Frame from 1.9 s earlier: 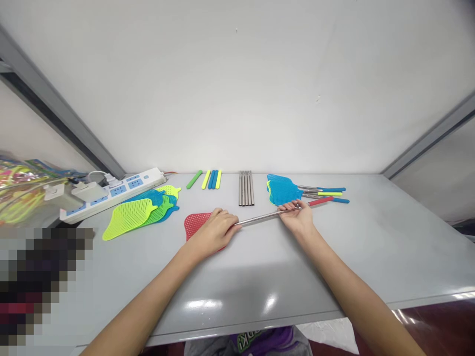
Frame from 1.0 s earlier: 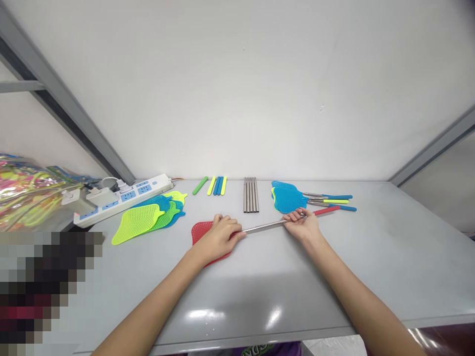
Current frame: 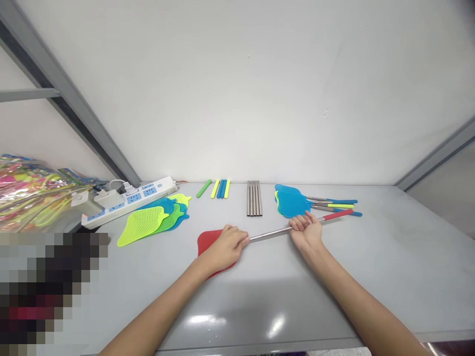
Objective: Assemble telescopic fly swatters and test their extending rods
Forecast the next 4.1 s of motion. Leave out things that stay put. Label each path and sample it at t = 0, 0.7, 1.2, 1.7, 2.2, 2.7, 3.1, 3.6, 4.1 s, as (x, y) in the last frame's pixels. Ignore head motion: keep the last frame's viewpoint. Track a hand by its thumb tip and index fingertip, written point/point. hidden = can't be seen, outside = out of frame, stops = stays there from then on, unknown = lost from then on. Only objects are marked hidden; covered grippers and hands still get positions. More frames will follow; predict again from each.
red telescopic fly swatter: (270, 233) (268, 236) (268, 237) (264, 231) (260, 225) (258, 226) stops
left hand: (249, 238)/(241, 250) (247, 239)/(239, 252) (250, 240)/(244, 253) (253, 237)/(242, 246) (247, 231)/(244, 237) stops
right hand: (305, 211)/(310, 224) (299, 218)/(304, 232) (295, 220)/(300, 234) (295, 214)/(299, 224) (313, 206)/(312, 208) (314, 207)/(316, 213) (311, 211)/(314, 217) stops

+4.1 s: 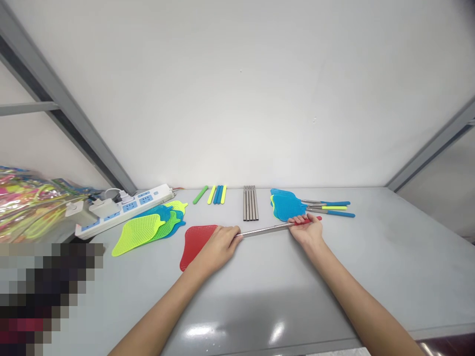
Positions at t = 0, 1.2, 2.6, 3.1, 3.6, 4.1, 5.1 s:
red telescopic fly swatter: (252, 232) (251, 233) (251, 233) (252, 233) (245, 232) (242, 235) (244, 240)
left hand: (242, 236)/(239, 245) (242, 237)/(240, 244) (241, 238)/(243, 226) (260, 255)/(265, 234) (264, 254)/(266, 233) (238, 225)/(250, 226) (233, 227)/(243, 236)

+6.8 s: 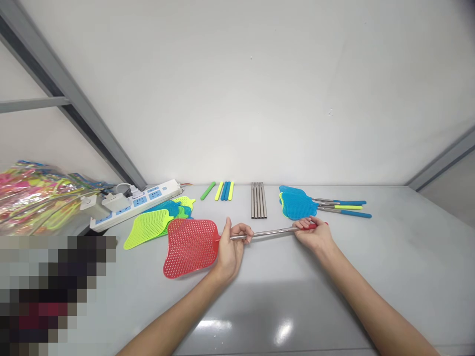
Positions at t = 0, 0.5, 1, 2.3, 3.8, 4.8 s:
red telescopic fly swatter: (248, 236) (249, 236) (249, 235) (240, 250) (251, 235) (255, 236)
left hand: (231, 219)/(249, 233) (230, 219)/(250, 233) (234, 220)/(252, 233) (243, 230)/(248, 253) (227, 224)/(242, 226) (235, 226)/(251, 230)
right hand: (308, 218)/(314, 223) (308, 217)/(315, 223) (308, 217)/(315, 223) (291, 226)/(300, 238) (303, 223)/(308, 235) (306, 221)/(309, 237)

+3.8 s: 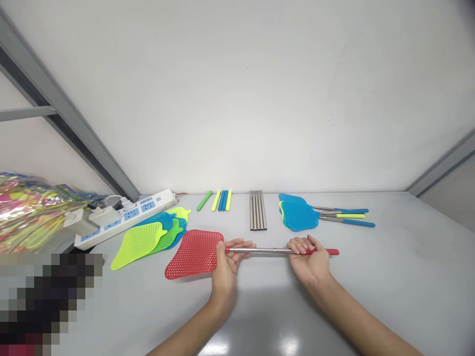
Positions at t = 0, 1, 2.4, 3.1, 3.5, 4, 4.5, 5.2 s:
left hand: (225, 239)/(242, 241) (233, 243)/(251, 245) (237, 244)/(258, 247) (230, 241)/(251, 241) (235, 241)/(253, 242) stops
right hand: (306, 235)/(312, 249) (310, 234)/(314, 252) (299, 239)/(302, 257) (283, 235)/(281, 251) (283, 234)/(286, 256) (279, 237)/(280, 260) stops

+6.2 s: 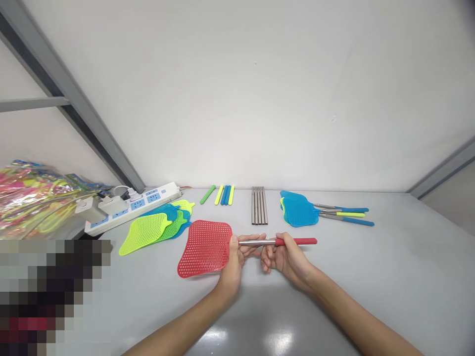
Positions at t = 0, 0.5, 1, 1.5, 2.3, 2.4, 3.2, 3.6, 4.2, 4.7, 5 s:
red telescopic fly swatter: (247, 242) (254, 236) (253, 238) (269, 224) (284, 219) (287, 218) (300, 215) (298, 214) (301, 215) (301, 215) (314, 211)
left hand: (239, 236)/(258, 234) (244, 233)/(255, 229) (247, 233)/(254, 235) (229, 223)/(236, 222) (231, 221)/(228, 208) (233, 222)/(230, 208) (254, 234)/(249, 214) stops
right hand: (277, 233)/(274, 256) (276, 229)/(282, 249) (275, 230)/(275, 251) (290, 218)/(294, 235) (293, 216)/(293, 219) (293, 216)/(293, 218) (299, 212)/(295, 217) (299, 213)/(291, 213) (303, 214)/(296, 213) (300, 213)/(296, 214) (313, 209)/(309, 208)

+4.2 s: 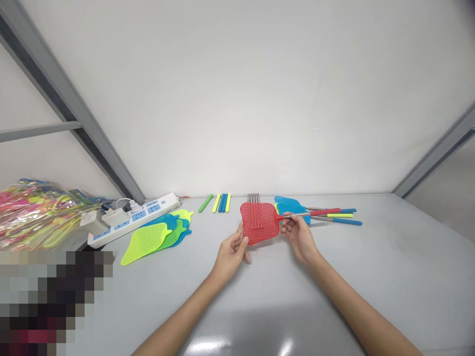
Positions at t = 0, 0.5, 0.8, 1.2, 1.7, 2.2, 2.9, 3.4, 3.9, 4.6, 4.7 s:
red telescopic fly swatter: (289, 216) (290, 215) (302, 212) (322, 212) (322, 212) (317, 212) stops
yellow-green swatter head: (146, 240) (146, 240) (146, 240) (146, 240) (146, 240) (148, 238) (149, 238) (154, 236) (158, 237) stops
left hand: (250, 238)/(245, 220) (250, 239)/(245, 220) (248, 237)/(244, 221) (242, 233)/(248, 228) (195, 218)/(183, 213) (196, 223)/(182, 224) (191, 223)/(179, 224) (185, 225)/(173, 219) (184, 225)/(185, 222) (186, 224)/(189, 223) (187, 223)/(190, 221)
right hand: (293, 215)/(287, 214) (290, 215)/(287, 215) (302, 211)/(299, 210) (320, 209)/(319, 208) (314, 211)/(315, 213) (310, 211)/(312, 215) (313, 212)/(314, 216) (314, 212)/(314, 215) (314, 212)/(314, 215) (285, 216)/(281, 218) (276, 222)/(272, 218)

